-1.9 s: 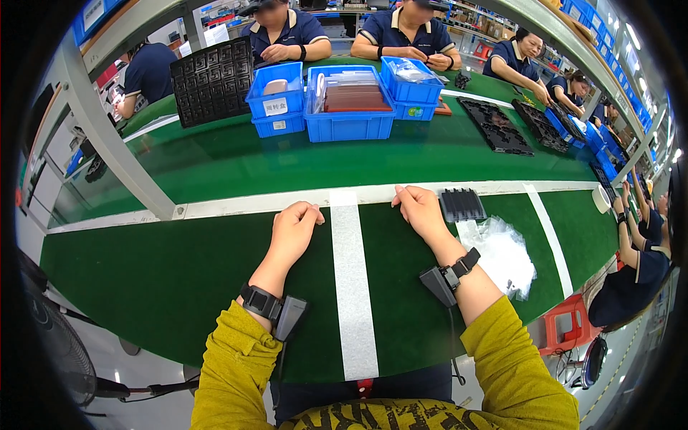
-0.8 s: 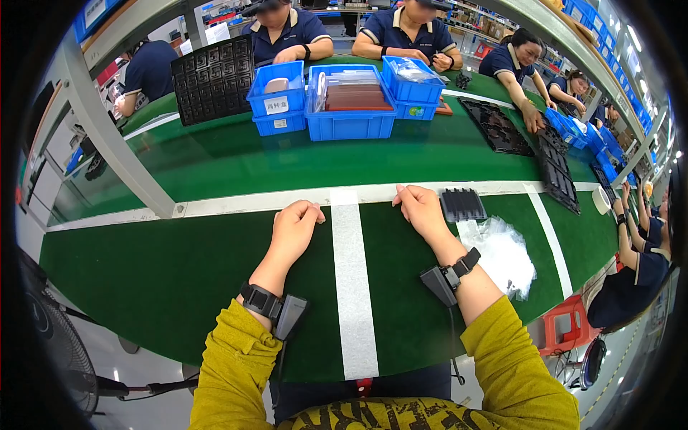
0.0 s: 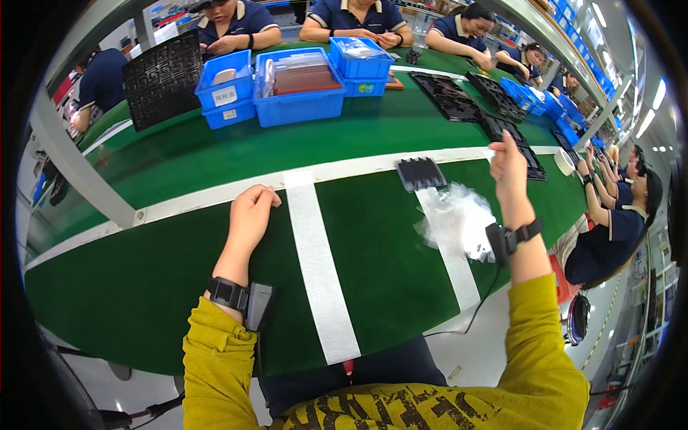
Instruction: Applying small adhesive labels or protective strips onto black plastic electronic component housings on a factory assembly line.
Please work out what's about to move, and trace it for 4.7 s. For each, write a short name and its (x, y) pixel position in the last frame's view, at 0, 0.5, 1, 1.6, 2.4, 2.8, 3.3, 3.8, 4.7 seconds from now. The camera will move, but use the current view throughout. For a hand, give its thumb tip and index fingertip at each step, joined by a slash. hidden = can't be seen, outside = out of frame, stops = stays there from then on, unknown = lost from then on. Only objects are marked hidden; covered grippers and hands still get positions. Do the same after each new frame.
black plastic tray of batteries: (516, 145) (510, 144) (516, 157) (539, 147) (331, 212) (299, 211) (301, 205) (303, 180) (296, 180)
flat black battery: hidden hidden hidden hidden (378, 209) (339, 229) (286, 233) (282, 205) (282, 204)
clear sheet of black adhesive labels: (420, 174) (420, 174) (420, 174) (420, 174) (420, 174) (420, 174) (420, 174) (420, 174) (349, 225)
left hand: (268, 189)/(274, 201) (263, 194)/(267, 208) (263, 196)/(266, 211) (269, 191)/(274, 202) (240, 203)/(250, 205) (297, 279)/(263, 211) (256, 237)/(231, 196) (266, 225)/(244, 190) (294, 223)/(287, 199)
right hand: (507, 133)/(493, 148) (524, 168)/(524, 175) (537, 180)/(537, 187) (550, 157)/(550, 159) (348, 252)/(349, 238) (335, 268)/(330, 269) (345, 247)/(349, 208) (356, 206)/(368, 177) (350, 217)/(340, 194)

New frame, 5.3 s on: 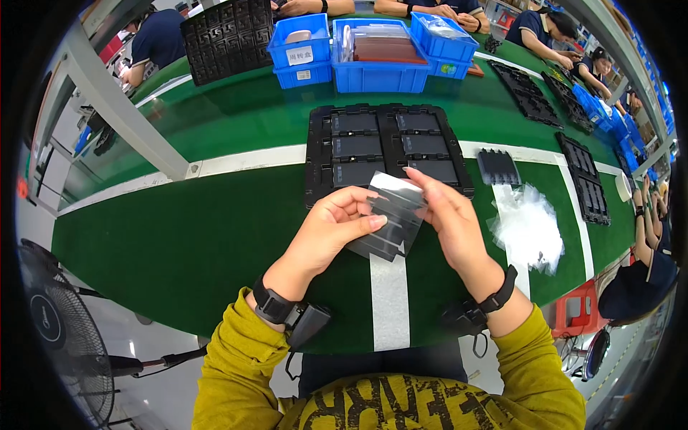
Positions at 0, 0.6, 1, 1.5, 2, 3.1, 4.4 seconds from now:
flat black battery: (357, 173) (357, 173) (357, 173) (357, 173) (348, 175) (389, 199) (380, 243)
clear sheet of black adhesive labels: (387, 218) (390, 260) (379, 272) (374, 268) (367, 275) stops
black adhesive label with tabs: hidden hidden (401, 258) (396, 262) (391, 269) stops
clear backing film strip: (398, 186) (402, 230) (499, 209) (510, 218) hidden hidden hidden
left hand: (379, 220)/(379, 203) (387, 260)/(394, 236) (376, 272)/(381, 252) (372, 268)/(375, 203) (326, 185)/(314, 177) (383, 208)/(376, 214) (348, 199)/(392, 176)
right hand: (423, 191)/(410, 169) (398, 230)/(398, 229) (501, 203)/(500, 209) (516, 200)/(522, 202) (345, 168)/(365, 157) (420, 182)/(408, 167) (390, 247)/(396, 262)

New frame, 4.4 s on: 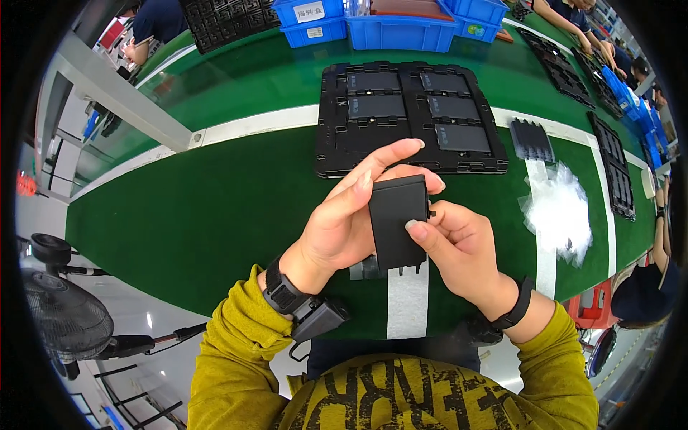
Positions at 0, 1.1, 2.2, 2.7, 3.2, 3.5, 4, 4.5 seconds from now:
flat black battery: (400, 221) (397, 202) (450, 253) stops
left hand: (363, 168)/(416, 142) (388, 192)/(367, 123) (393, 280)/(410, 223) unknown
right hand: (411, 225)/(418, 243) (429, 209)/(388, 200) (461, 276)/(447, 254) stops

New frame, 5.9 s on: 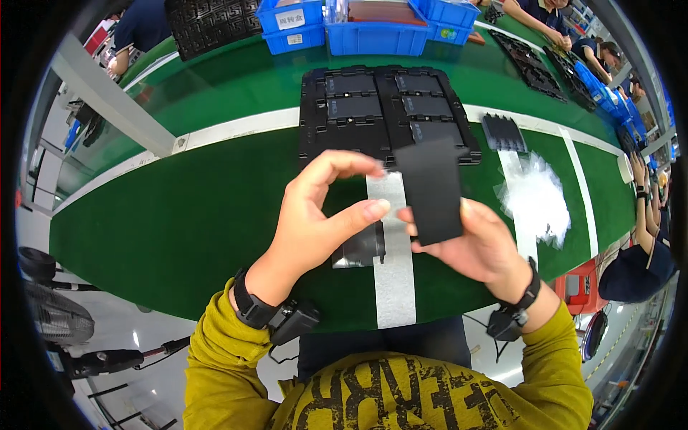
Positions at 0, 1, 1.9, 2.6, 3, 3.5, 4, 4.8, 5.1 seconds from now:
flat black battery: (434, 200) (374, 189) (386, 206) (389, 211) (362, 183) (397, 225) (380, 196) (377, 214) (375, 195)
black adhesive label with tabs: (427, 153) (386, 155) (398, 176) (403, 187) (361, 142) (354, 190) (356, 165) (353, 183) (352, 174)
left hand: (387, 204)/(379, 183) (397, 188)/(398, 177) (404, 218)/(403, 211) (406, 232)/(409, 222) (384, 172)/(386, 163) (367, 222)/(328, 93) (379, 179)/(370, 136) (272, 165)/(386, 168) (353, 180)/(366, 132)
right hand: (470, 202)/(422, 199) (429, 173)/(425, 176) (424, 202)/(425, 207) (418, 205)/(420, 204) (430, 178)/(422, 180) (409, 195)/(399, 233) (398, 199)/(393, 192) (397, 208)/(377, 214) (396, 203)/(396, 193)

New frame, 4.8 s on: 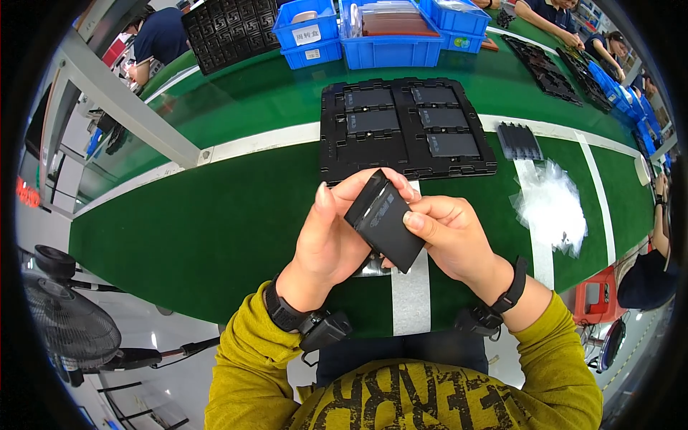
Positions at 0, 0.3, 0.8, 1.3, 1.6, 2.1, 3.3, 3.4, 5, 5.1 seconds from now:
flat black battery: (389, 226) (388, 208) (388, 212) (391, 210) (396, 215) (398, 212) (401, 207) (400, 208) (393, 180) (393, 181)
black adhesive label with tabs: (367, 197) (366, 188) (360, 196) (371, 185) (383, 190) (382, 185) (388, 174) (388, 174) (371, 152) (370, 152)
left hand: (291, 182)/(397, 182) (363, 195)/(379, 148) (385, 196)/(367, 150) (393, 210)/(400, 157) (385, 207)/(396, 160) (391, 206)/(397, 165) (383, 195)/(368, 133) (379, 185)/(364, 131) (391, 213)/(364, 133) (388, 215)/(366, 138)
right hand: (409, 220)/(391, 226) (409, 215)/(409, 205) (410, 217)/(413, 209) (415, 214)/(410, 209) (415, 213)/(409, 210) (418, 209)/(407, 206) (416, 207)/(407, 208) (415, 208)/(406, 208) (426, 185)/(408, 187) (424, 187)/(406, 189)

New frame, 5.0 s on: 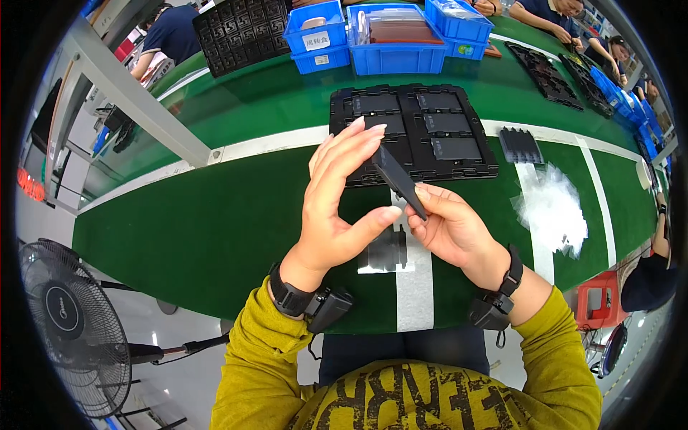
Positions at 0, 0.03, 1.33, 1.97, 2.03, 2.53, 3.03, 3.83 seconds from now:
flat black battery: (399, 181) (398, 181) (416, 147) (386, 149) stops
clear sheet of black adhesive labels: (385, 250) (385, 250) (385, 250) (380, 244) (380, 244) (384, 237) (386, 233) (392, 255)
black adhesive label with tabs: (378, 154) (378, 154) (383, 133) (362, 151) stops
clear backing film strip: hidden hidden hidden hidden hidden (417, 231) (416, 216) (529, 204)
left hand: (397, 210)/(373, 135) (393, 212)/(374, 140) (346, 156)/(313, 109) (403, 264)/(416, 206) (404, 262)/(416, 205) (403, 255)/(407, 189) (396, 218)/(394, 185) (409, 238)/(410, 208)
right hand: (429, 185)/(413, 187) (427, 187)/(411, 189) (444, 156)/(440, 154) (405, 135)/(414, 140) (405, 133)/(416, 136) (415, 217)/(423, 211) (417, 212)/(424, 204) (533, 202)/(542, 202)

